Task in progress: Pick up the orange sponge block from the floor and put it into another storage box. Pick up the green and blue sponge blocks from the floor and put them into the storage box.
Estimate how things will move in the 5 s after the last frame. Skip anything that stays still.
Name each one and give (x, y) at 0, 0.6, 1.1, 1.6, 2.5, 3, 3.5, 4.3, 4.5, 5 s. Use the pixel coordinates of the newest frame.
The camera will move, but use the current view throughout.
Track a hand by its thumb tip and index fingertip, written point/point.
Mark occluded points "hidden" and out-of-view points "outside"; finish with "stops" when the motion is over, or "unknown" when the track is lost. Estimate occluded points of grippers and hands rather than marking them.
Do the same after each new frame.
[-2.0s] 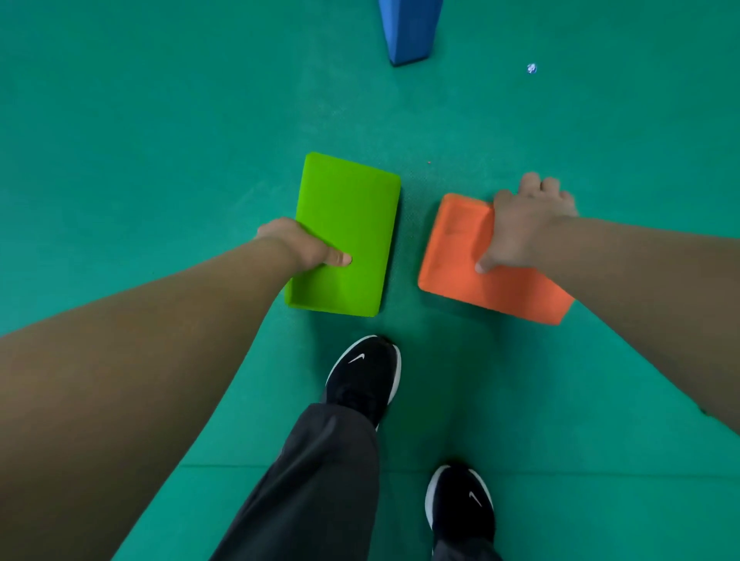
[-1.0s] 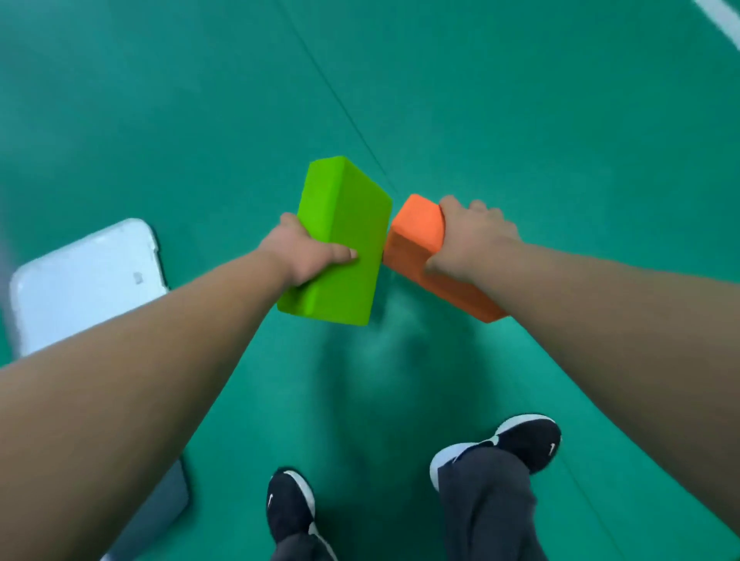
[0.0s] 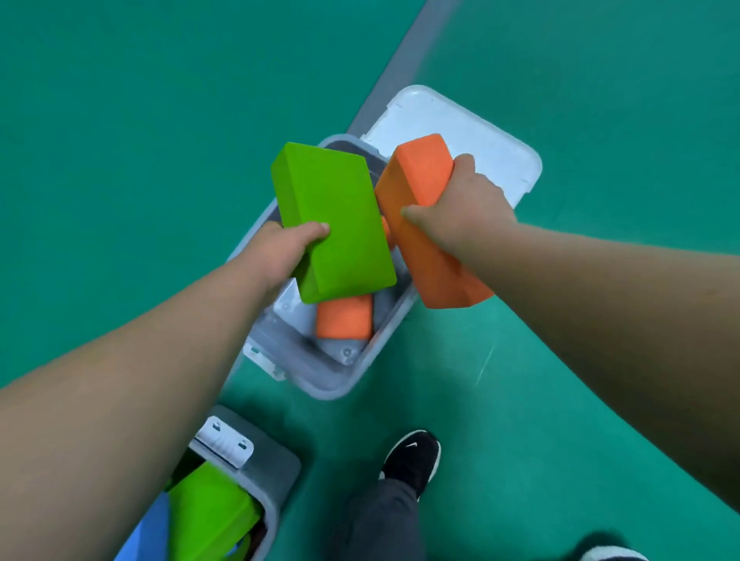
green sponge block: (335, 222) (311, 307) (276, 297) stops
orange sponge block: (430, 222) (353, 266) stops
left hand: (330, 230)/(319, 233) (340, 301)/(328, 309) (540, 363)/(530, 364) outside outside outside outside outside outside outside
right hand: (406, 209)/(450, 183) (407, 261)/(423, 249) (619, 386)/(620, 385) outside outside outside outside outside outside outside

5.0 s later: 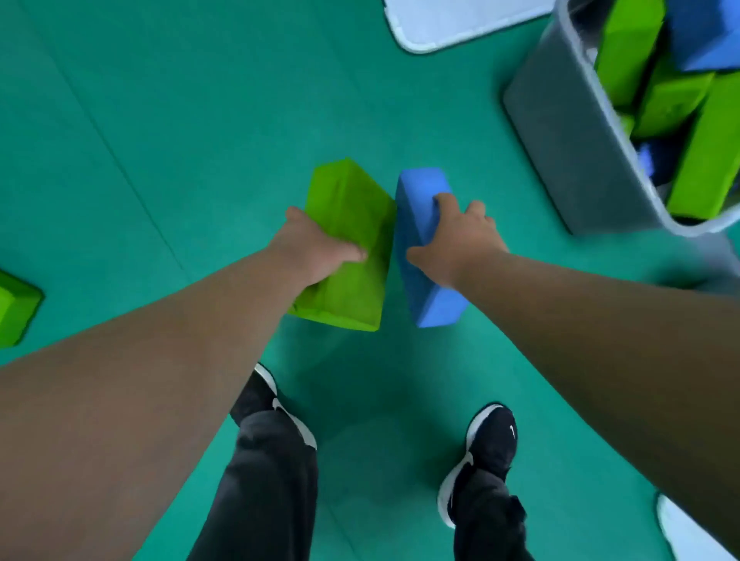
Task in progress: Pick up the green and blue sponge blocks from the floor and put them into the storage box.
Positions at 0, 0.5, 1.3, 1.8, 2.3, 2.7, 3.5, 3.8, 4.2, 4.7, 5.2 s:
green sponge block: (345, 245) (563, 314) outside outside stops
blue sponge block: (430, 246) (696, 379) outside outside stops
green sponge block: (16, 308) (16, 308) (16, 308) (16, 308) (16, 308) (16, 308) (16, 308) (16, 308) (4, 289) (28, 331) outside
left hand: (369, 251)/(304, 223) (683, 349)/(599, 283) outside outside (684, 322)/(657, 327) (337, 309)/(337, 306) outside outside outside outside outside
right hand: (410, 252)/(441, 208) (723, 384)/outside outside outside outside (410, 257)/(432, 274) outside outside outside outside outside

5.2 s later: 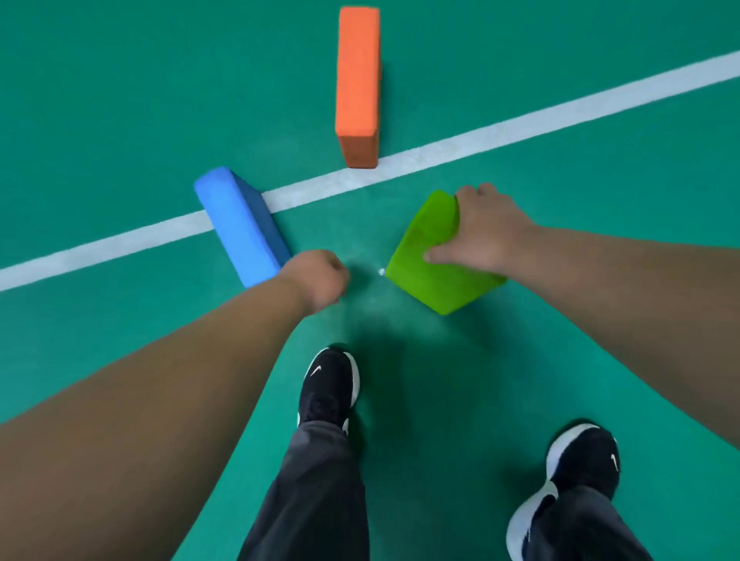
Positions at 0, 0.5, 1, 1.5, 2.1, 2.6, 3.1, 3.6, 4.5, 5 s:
green sponge block: (442, 254) (289, 212) (282, 205) (327, 225) (660, 346) outside outside outside outside outside
blue sponge block: (243, 228) (243, 228) (238, 219) (268, 262) (578, 290) outside outside outside outside outside
left hand: (340, 278)/(341, 290) (230, 263)/(215, 272) (292, 260)/(240, 257) (317, 297)/(270, 298) (578, 334)/(561, 270) outside outside outside outside outside
right hand: (422, 261)/(461, 212) (265, 233)/(281, 181) (261, 217)/(277, 171) (339, 258)/(353, 201) (692, 360)/outside outside outside outside outside outside

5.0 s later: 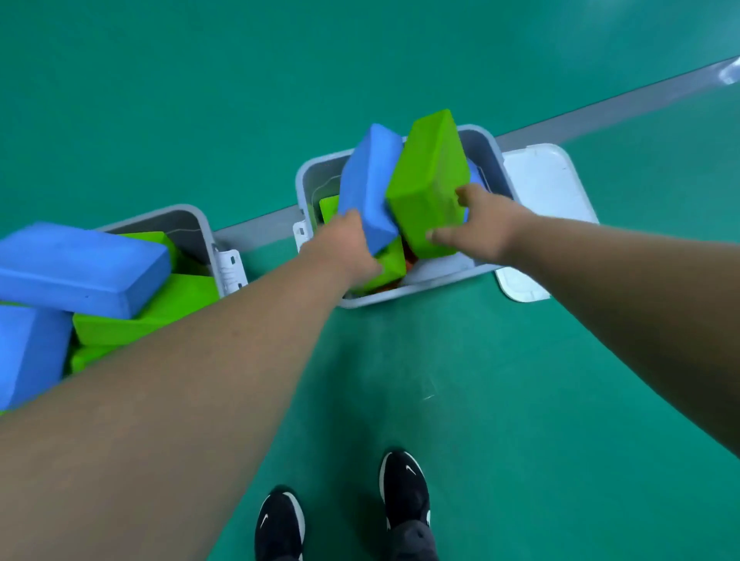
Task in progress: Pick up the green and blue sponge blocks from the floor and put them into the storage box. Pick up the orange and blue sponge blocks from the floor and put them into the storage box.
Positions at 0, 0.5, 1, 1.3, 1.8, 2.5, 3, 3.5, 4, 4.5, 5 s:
green sponge block: (429, 183) (412, 222) (412, 222) hidden hidden hidden hidden hidden hidden hidden hidden
blue sponge block: (371, 187) (362, 217) (362, 217) (362, 217) hidden hidden hidden hidden hidden hidden hidden
left hand: (376, 265)/(352, 232) (341, 305)/(331, 289) (221, 387)/(222, 390) outside outside outside outside outside outside outside outside
right hand: (430, 233)/(459, 195) (403, 291)/(417, 268) (252, 358)/(261, 326) outside/(84, 542) outside outside outside outside outside outside outside

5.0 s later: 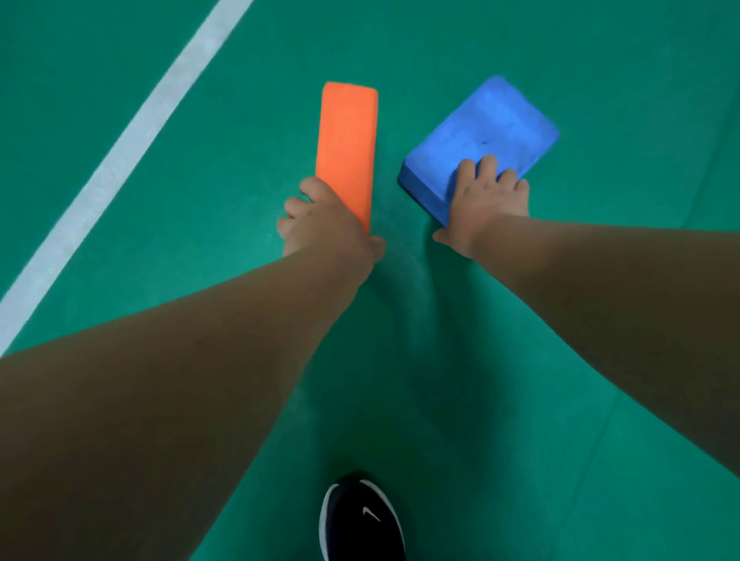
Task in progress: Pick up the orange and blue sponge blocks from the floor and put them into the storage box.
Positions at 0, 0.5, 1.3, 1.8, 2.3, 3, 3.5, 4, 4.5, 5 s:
orange sponge block: (347, 156) (348, 152) (355, 196) (386, 325) (404, 350) outside outside hidden hidden hidden
blue sponge block: (480, 148) (481, 149) (467, 157) (521, 285) (540, 374) outside outside hidden hidden hidden
left hand: (373, 244)/(305, 191) (377, 244)/(303, 190) (368, 247)/(322, 206) (463, 324)/(420, 271) (480, 380)/(466, 330) outside outside unknown
right hand: (436, 234)/(470, 177) (460, 225)/(468, 157) (485, 225)/(517, 141) (552, 354)/(600, 277) (555, 434)/(612, 406) outside outside unknown

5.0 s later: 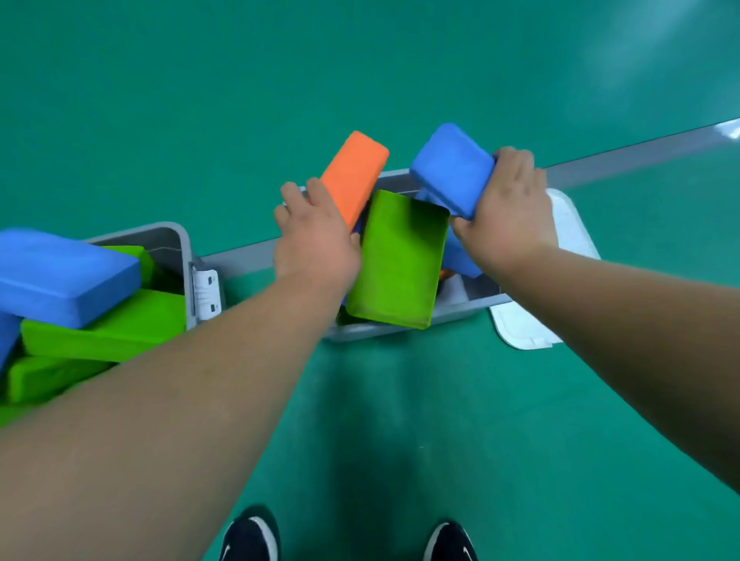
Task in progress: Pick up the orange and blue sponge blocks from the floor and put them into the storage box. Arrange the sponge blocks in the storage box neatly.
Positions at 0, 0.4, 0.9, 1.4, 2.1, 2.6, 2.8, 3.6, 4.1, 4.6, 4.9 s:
orange sponge block: (350, 185) (349, 209) (362, 205) (360, 205) (352, 211) (284, 205) (271, 199) (292, 201) (279, 195) (276, 201) (278, 201)
blue sponge block: (454, 171) (430, 209) (420, 210) (423, 208) (419, 213) (416, 222) stops
left hand: (357, 237)/(314, 195) (370, 262)/(328, 228) (385, 230)/(350, 206) (387, 236)/(351, 210) (372, 251)/(341, 195) (253, 195)/(232, 192) (225, 190)/(230, 203) (280, 206)/(274, 215) (263, 200)/(245, 219) (271, 210)/(265, 224) (282, 213)/(268, 224)
right hand: (463, 217)/(497, 173) (411, 257)/(443, 218) (398, 229)/(425, 207) (398, 233)/(428, 205) (395, 236)/(424, 207) (365, 247)/(375, 221) (362, 250)/(377, 225) (365, 249)/(375, 221) (375, 252)/(384, 212) (381, 250)/(402, 205) (378, 247)/(396, 205)

